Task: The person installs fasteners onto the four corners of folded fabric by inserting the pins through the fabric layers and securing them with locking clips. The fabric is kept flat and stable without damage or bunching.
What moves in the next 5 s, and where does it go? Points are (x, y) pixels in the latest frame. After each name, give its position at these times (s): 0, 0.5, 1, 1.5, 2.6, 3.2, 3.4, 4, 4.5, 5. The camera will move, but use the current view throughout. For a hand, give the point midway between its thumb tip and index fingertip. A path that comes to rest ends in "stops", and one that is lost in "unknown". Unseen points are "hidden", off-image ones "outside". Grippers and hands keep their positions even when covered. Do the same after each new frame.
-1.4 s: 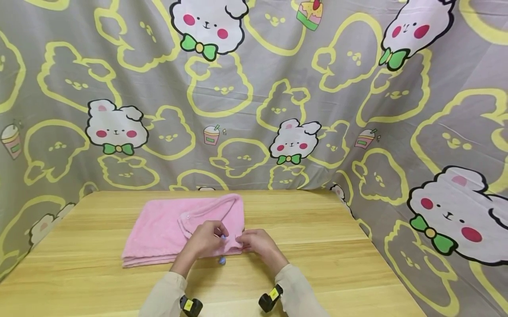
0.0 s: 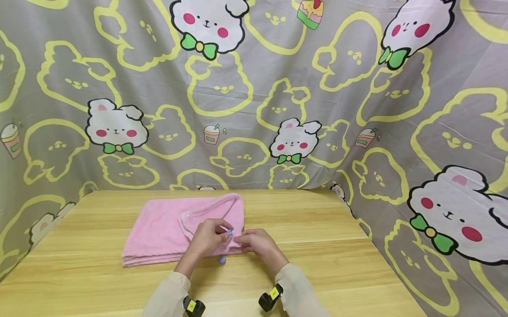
left hand: (231, 235) (231, 235) (232, 236) (233, 235) (233, 238) (233, 240) (233, 242) (229, 246) (219, 224) (191, 217)

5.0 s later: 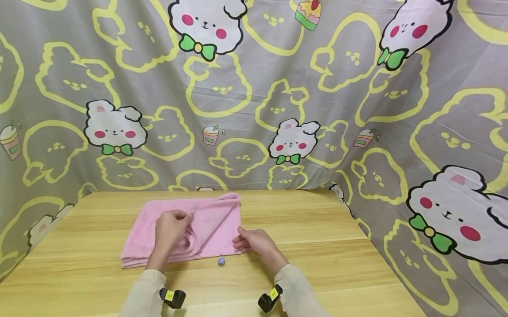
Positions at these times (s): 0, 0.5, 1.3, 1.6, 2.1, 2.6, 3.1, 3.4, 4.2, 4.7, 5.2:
left hand: (190, 218) (183, 225) (186, 228) (197, 226) (225, 236) (230, 254) (230, 249) (228, 248) (232, 239) (229, 239) (227, 238)
right hand: (235, 237) (235, 238) (236, 239) (238, 237) (237, 239) (236, 241) (235, 242) (234, 243) (235, 235) (240, 232) (260, 235)

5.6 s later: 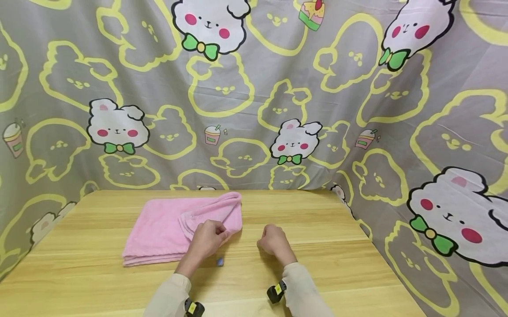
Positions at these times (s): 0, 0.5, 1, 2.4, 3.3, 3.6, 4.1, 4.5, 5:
right hand: (263, 246) (260, 243) (247, 244) (232, 247) (232, 244) (232, 240) (234, 244) stops

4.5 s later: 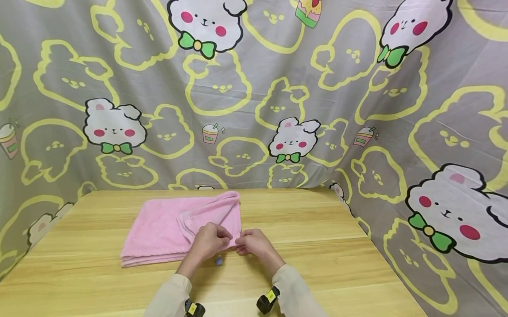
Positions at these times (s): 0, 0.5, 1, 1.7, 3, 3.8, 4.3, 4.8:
blue fastener cap: (218, 262) (218, 262) (218, 262) (218, 262) (226, 243) (222, 241) stops
left hand: (229, 244) (230, 243) (228, 245) (223, 256) (222, 248) (223, 269) (222, 250) (224, 243)

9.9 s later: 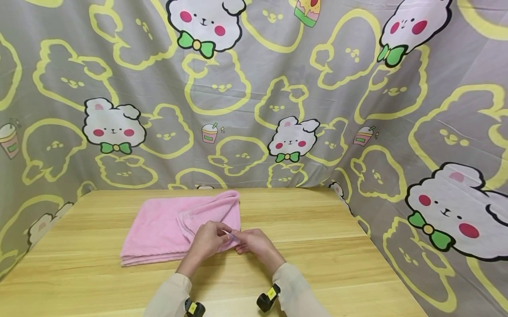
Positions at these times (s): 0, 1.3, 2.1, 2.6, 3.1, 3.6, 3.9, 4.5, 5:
blue fastener cap: hidden hidden (211, 216) (226, 228) (233, 236) (235, 238) (234, 237) (234, 231) (235, 228)
blue fastener cap: (232, 236) (233, 236) (230, 246) stops
left hand: (231, 238) (184, 216) (206, 221) (217, 224) (232, 230) (231, 233) (231, 234) (230, 228) (235, 234)
right hand: (231, 239) (231, 239) (233, 245) (237, 248) (239, 247) (242, 231) (238, 233) stops

